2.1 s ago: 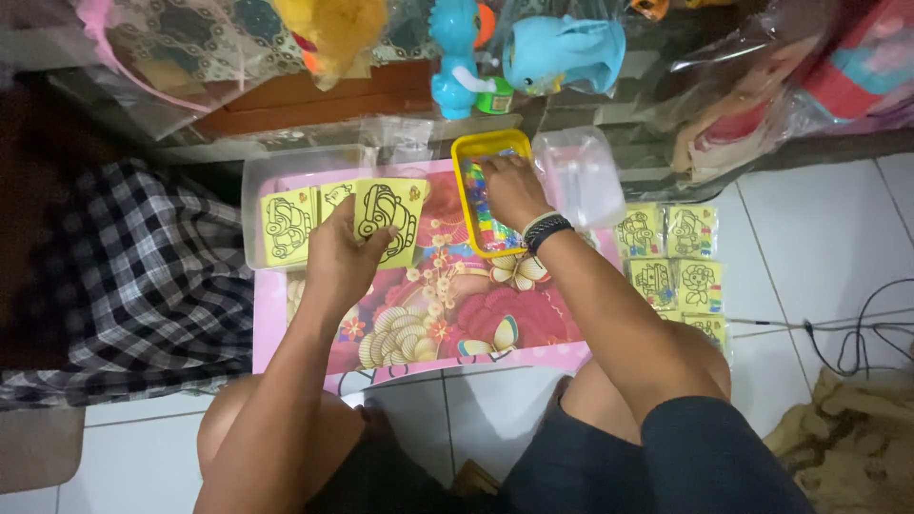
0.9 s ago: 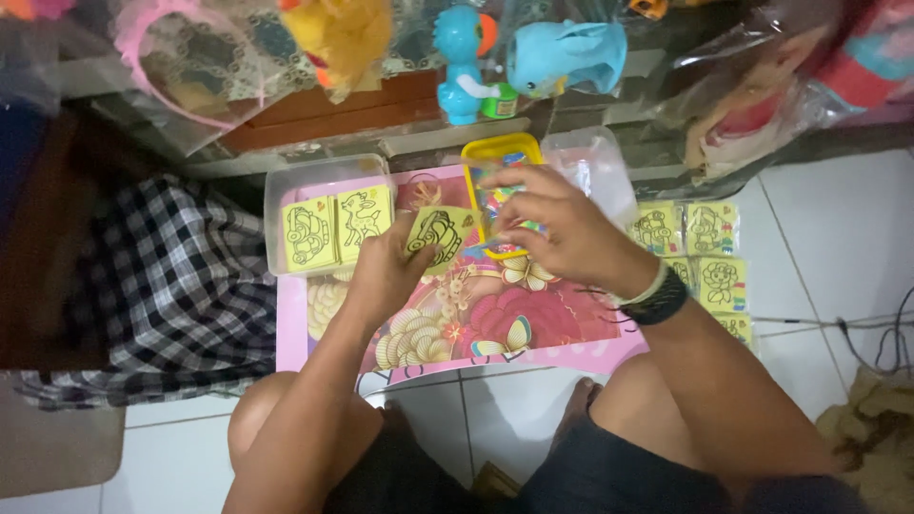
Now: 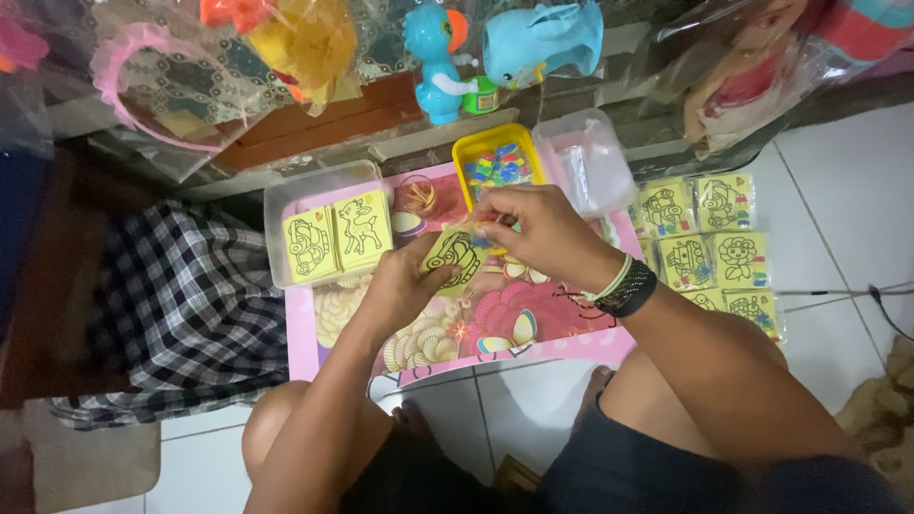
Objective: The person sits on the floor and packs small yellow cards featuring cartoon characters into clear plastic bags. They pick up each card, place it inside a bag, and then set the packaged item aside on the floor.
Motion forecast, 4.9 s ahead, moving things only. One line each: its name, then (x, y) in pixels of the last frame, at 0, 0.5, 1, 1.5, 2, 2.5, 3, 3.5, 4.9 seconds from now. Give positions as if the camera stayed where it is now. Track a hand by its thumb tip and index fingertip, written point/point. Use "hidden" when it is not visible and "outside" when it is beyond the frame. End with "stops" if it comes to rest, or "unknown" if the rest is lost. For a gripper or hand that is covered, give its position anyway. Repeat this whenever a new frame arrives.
yellow car card in clear bag: (456, 258) (451, 253) (445, 207) (396, 201) (407, 228) (407, 221) stops
small packet of colorful pieces: (483, 243) (475, 239) (453, 230) (403, 229) (388, 248) (416, 227) (425, 232) (419, 239) hidden
left hand: (452, 274)/(450, 243) (460, 268)/(456, 242) (443, 240)/(438, 223) (384, 205)/(397, 208) (373, 215)/(399, 233) (380, 213)/(393, 231) (414, 243)/(400, 234) (405, 241)/(394, 217) (446, 263)/(381, 172)
right hand: (480, 230)/(476, 218) (474, 220)/(470, 200) (493, 171)/(490, 174) (441, 175)/(441, 177) (443, 309)/(415, 255) (441, 283)/(420, 200) (446, 285)/(454, 251) (447, 275)/(452, 248) (433, 224)/(430, 228)

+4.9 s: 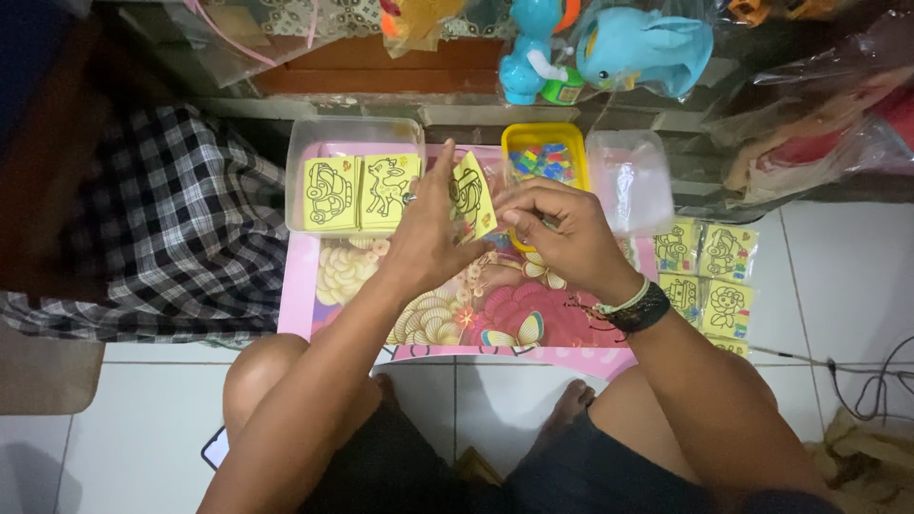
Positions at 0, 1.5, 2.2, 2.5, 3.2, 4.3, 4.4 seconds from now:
yellow car card in clear bag: (470, 198) (469, 178) (363, 130) (368, 129) (421, 152) (501, 217) (495, 208)
left hand: (488, 251)/(449, 140) (459, 199)/(452, 136) (378, 168)/(319, 92) (348, 157)/(322, 92) (398, 186)/(387, 115) (494, 243)/(493, 177) (505, 254)/(480, 163)
right hand: (503, 210)/(497, 213) (501, 185)/(500, 182) (464, 167)/(467, 167) (455, 171)/(473, 173) (543, 146)/(551, 143) (506, 219)/(515, 217) (512, 212)/(522, 208)

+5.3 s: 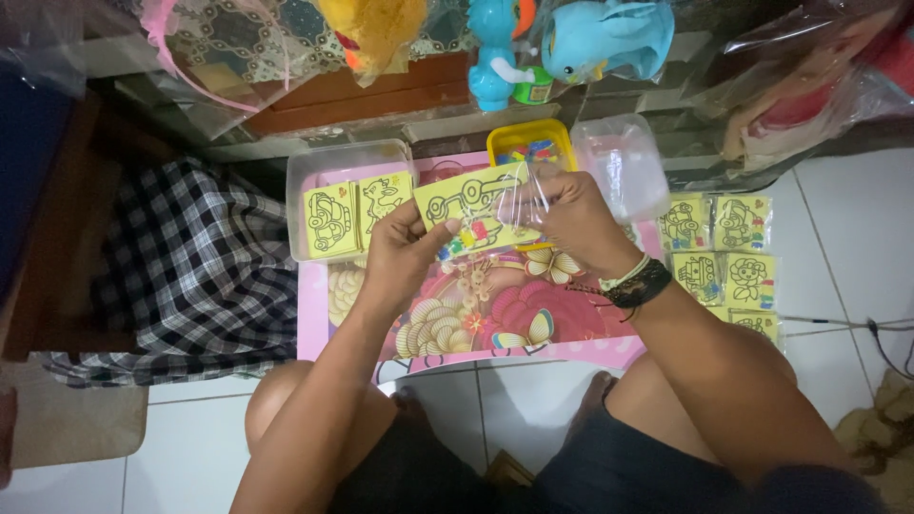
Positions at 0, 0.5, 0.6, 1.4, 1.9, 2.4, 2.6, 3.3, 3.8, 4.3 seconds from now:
yellow car card in clear bag: (476, 211) (441, 186) (444, 186) (477, 253) (464, 251) (471, 252) (463, 242) (459, 239) (460, 239) (465, 245)
small packet of colorful pieces: (464, 238) (439, 217) (441, 215) (501, 265) (487, 264) (493, 265) (491, 255) (485, 248) (483, 248) (494, 255)
left hand: (451, 229)/(443, 223) (422, 209)/(412, 210) (425, 209)/(414, 209) (465, 219)/(464, 198) (437, 207)/(441, 193) (464, 228)/(478, 213) (450, 217)/(455, 192) (449, 228)/(454, 202) (445, 231)/(450, 206) (442, 230)/(436, 223)
right hand: (494, 215)/(499, 201) (545, 152)/(540, 142) (520, 176)/(524, 156) (500, 225)/(500, 179) (493, 207)/(487, 198) (506, 198)/(499, 188) (498, 201)/(508, 154) (491, 223)/(487, 197) (487, 216)/(482, 195) (495, 210)/(496, 207)

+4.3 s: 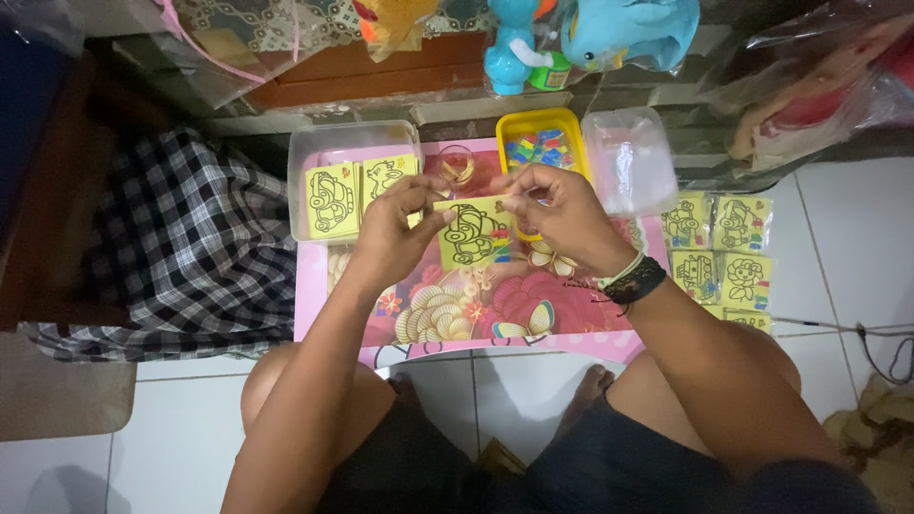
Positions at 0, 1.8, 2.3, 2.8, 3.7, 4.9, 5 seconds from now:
yellow car card in clear bag: (473, 233) (797, 243) (738, 219) (717, 221) (738, 221) stops
small packet of colorful pieces: (501, 244) (819, 270) (757, 234) hidden hidden hidden hidden
right hand: (505, 199)/(506, 195) (831, 245)/(833, 252) (778, 222)/(763, 221) (746, 218)/(765, 218) (622, 180)/(623, 182) (510, 188)/(526, 155) (512, 185)/(514, 169)

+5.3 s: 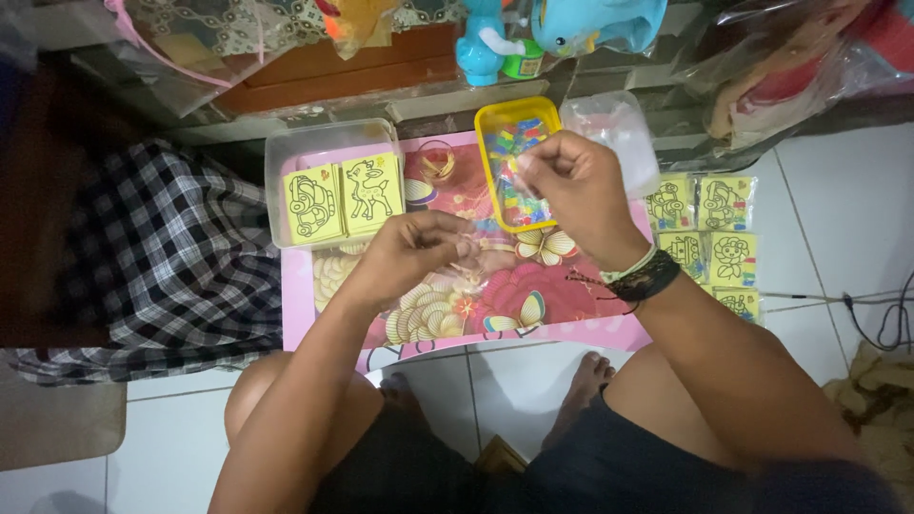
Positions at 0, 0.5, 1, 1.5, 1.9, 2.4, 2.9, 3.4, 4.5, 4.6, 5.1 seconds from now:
clear plastic bag: (466, 261) (468, 259) (475, 262) (468, 244) (466, 276) (466, 266) (433, 267) (310, 303) stops
left hand: (466, 250)/(471, 225) (458, 223)/(457, 210) (468, 233)/(468, 211) (492, 249)/(494, 230) (481, 244)/(474, 227) (484, 254)/(466, 206) (420, 259)/(421, 240) (296, 290)/(293, 277) (280, 285)/(281, 274) stops
right hand: (521, 163)/(523, 162) (485, 238)/(487, 191) (480, 205)/(484, 179) (484, 205)/(486, 195) (492, 204)/(496, 173) (485, 239)/(481, 232) (434, 231)/(430, 225) (333, 208)/(334, 162) (325, 214)/(327, 166) (326, 196)/(324, 166) (322, 169)/(314, 154)

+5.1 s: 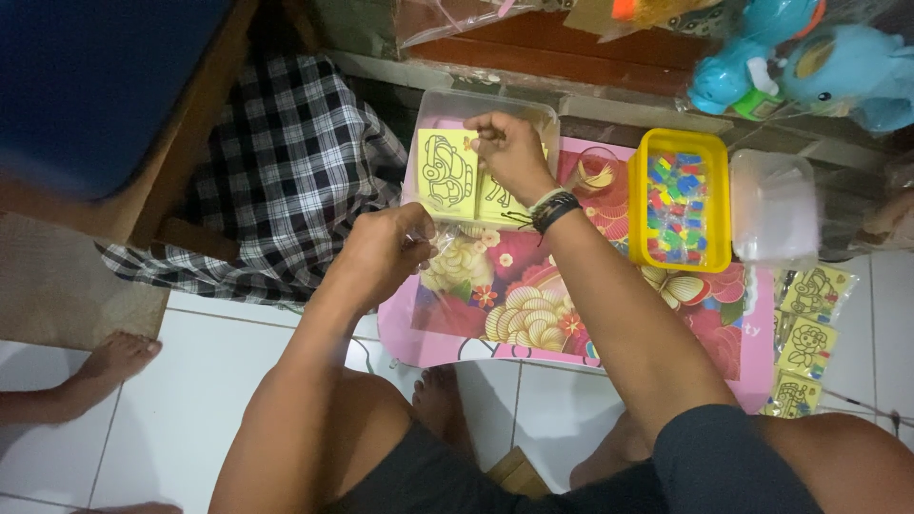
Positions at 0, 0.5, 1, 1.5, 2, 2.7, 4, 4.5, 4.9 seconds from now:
clear plastic bag: (447, 276) (450, 274) (450, 274) (453, 257) (519, 262) (698, 301) (659, 292) (665, 295) (675, 291)
yellow car card: (447, 173) (442, 173) (442, 173) (460, 150) (654, 123) (772, 206) (674, 270) (668, 293) (679, 289)
left hand: (424, 252)/(428, 237) (427, 247)/(431, 236) (430, 249)/(433, 234) (437, 244)/(440, 231) (522, 237)/(525, 215) (713, 265)/(746, 207) (692, 271)/(679, 240) (690, 272)/(694, 218) (678, 276)/(730, 213)
right hand: (474, 141)/(469, 122) (469, 144)/(463, 124) (473, 142)/(467, 135) (486, 133)/(491, 138) (708, 125)/(718, 123) (818, 208)/(820, 216) (715, 256)/(724, 240) (705, 261)/(716, 258) (706, 262)/(718, 256)

